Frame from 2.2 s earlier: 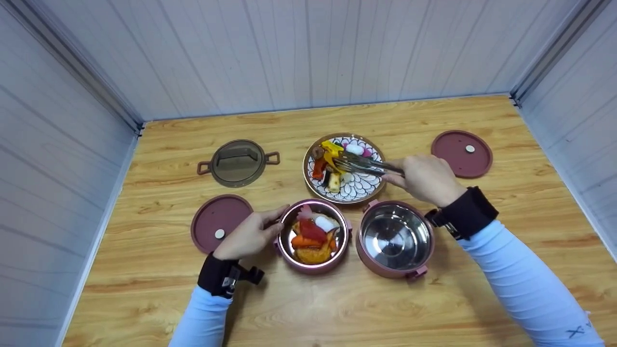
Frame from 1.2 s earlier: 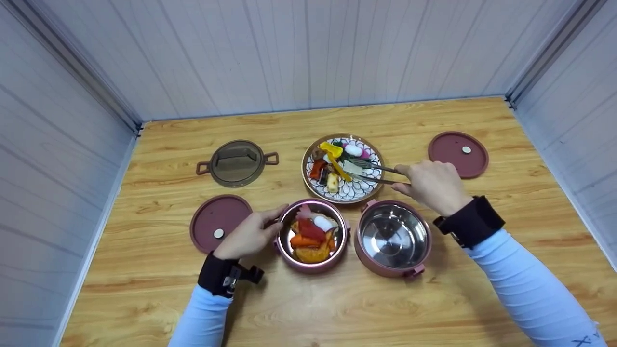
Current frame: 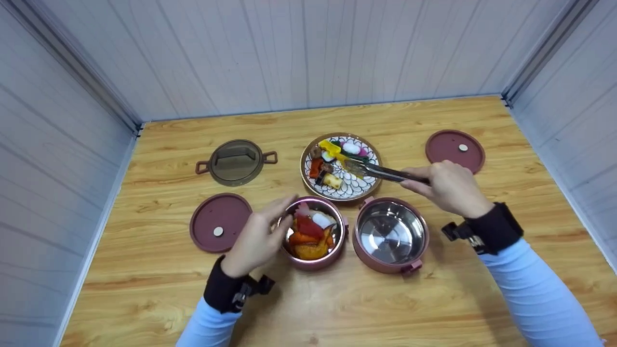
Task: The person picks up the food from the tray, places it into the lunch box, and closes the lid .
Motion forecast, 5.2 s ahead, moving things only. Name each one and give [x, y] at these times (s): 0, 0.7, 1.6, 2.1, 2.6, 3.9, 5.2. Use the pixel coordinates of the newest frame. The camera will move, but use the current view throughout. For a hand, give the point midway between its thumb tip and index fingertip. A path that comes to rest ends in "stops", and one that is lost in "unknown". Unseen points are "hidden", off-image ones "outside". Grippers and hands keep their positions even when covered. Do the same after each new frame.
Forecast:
metal tongs: [386, 173] [427, 203] [433, 197] [389, 171] [373, 181] [386, 183] [435, 196]
long orange-yellow food slice: [352, 168] [372, 194] [385, 233] stops
beige toasted food roll: [332, 180] [332, 180] [332, 180] [332, 180] [332, 180] [351, 184] [383, 193]
left hand: [294, 205] [361, 241] [357, 229] [358, 229] unknown
right hand: [398, 177] [442, 206] [442, 198] [404, 174] [381, 182] [397, 184] [450, 197]

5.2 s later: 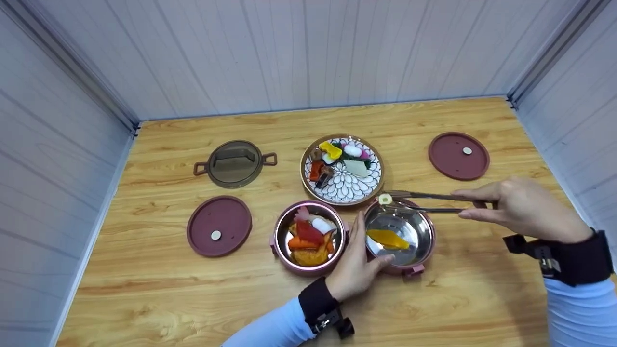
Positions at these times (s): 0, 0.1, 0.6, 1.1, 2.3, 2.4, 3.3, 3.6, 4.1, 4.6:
metal tongs: [439, 203] [439, 207] [423, 215] [420, 182] [408, 170] [405, 171] [395, 175] [401, 174] [441, 194] [450, 219]
beige toasted food roll: [386, 200] [386, 205] [379, 222] stops
pale cabbage leaf piece: [356, 168] [356, 168] [356, 168] [356, 168] [356, 168] [356, 168] [358, 170] [359, 169] [381, 182] [398, 211]
right hand: [455, 205] [453, 208] [441, 213] [433, 184] [423, 176] [422, 178] [409, 177] [417, 177] [465, 199] [472, 224]

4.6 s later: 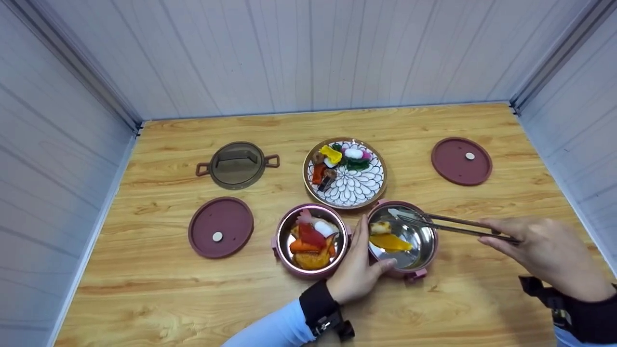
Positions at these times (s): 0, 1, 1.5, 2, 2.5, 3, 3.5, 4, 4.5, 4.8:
metal tongs: [453, 225] [449, 214] [418, 172] [372, 172] [357, 174] [373, 167] [444, 181] [448, 236] [443, 232] [448, 207]
sushi roll with red center: [326, 183] [326, 183] [326, 183] [326, 183] [326, 184] [333, 175] [385, 190] [392, 251] [383, 252] [383, 252]
right hand: [476, 230] [471, 221] [437, 176] [385, 167] [373, 170] [392, 164] [471, 179] [469, 228] [460, 226] [470, 206]

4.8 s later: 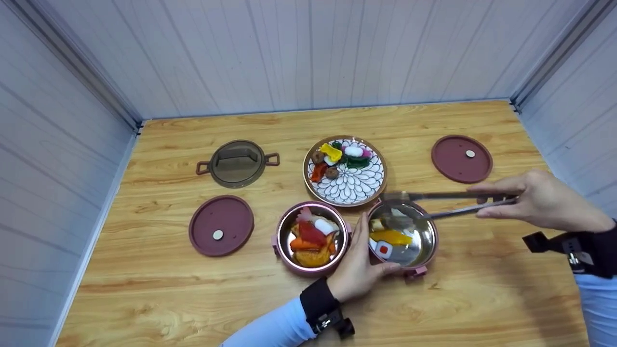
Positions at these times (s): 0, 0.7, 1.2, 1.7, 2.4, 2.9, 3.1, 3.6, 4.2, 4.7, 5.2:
metal tongs: [448, 204] [398, 173] [370, 158] [370, 159] [424, 156] [475, 222] [467, 231] [471, 229] [465, 201] [440, 168] [392, 171]
bright yellow food piece: [331, 151] [331, 151] [331, 151] [331, 150] [364, 146] [404, 229] [402, 242] [407, 241] [409, 254] stops
right hand: [470, 203] [415, 174] [384, 159] [378, 160] [443, 161] [498, 218] [489, 228] [489, 227] [484, 199] [455, 175] [404, 173]

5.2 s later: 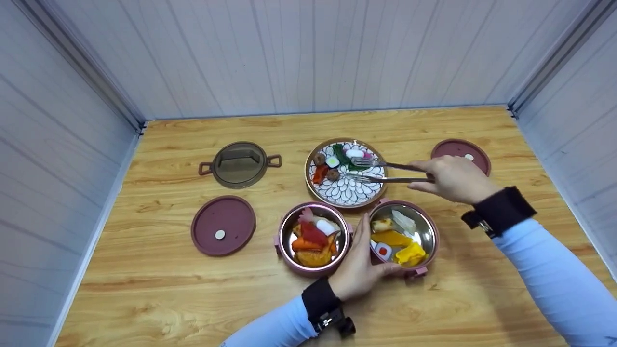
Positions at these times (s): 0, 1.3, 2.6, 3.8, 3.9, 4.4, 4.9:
metal tongs: [393, 173] [394, 177] [426, 238] [431, 186] [422, 179] [393, 164] [394, 169]
brown meatball: [333, 174] [349, 175] [377, 234] stops
right hand: [404, 175] [406, 178] [440, 242] [446, 193] [437, 184] [405, 164] [408, 171]

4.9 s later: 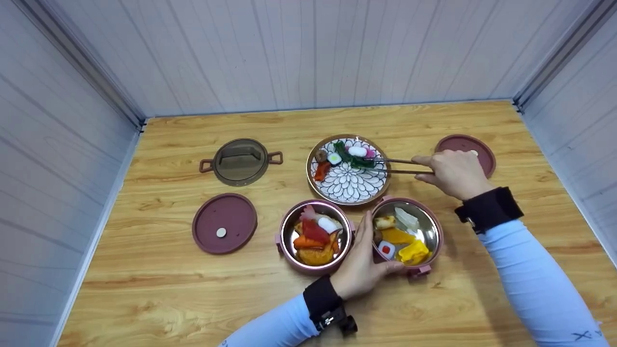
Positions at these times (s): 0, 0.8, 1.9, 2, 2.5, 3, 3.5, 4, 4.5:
metal tongs: [397, 166] [427, 182] [463, 234] [463, 235] [459, 201] [442, 174] [442, 172] [437, 174] [420, 172]
dark green leafy vegetable: [362, 163] [378, 162] [406, 225] [407, 227] stops
right hand: [411, 168] [439, 190] [482, 240] [480, 240] [476, 211] [455, 184] [455, 181] [450, 183] [429, 177]

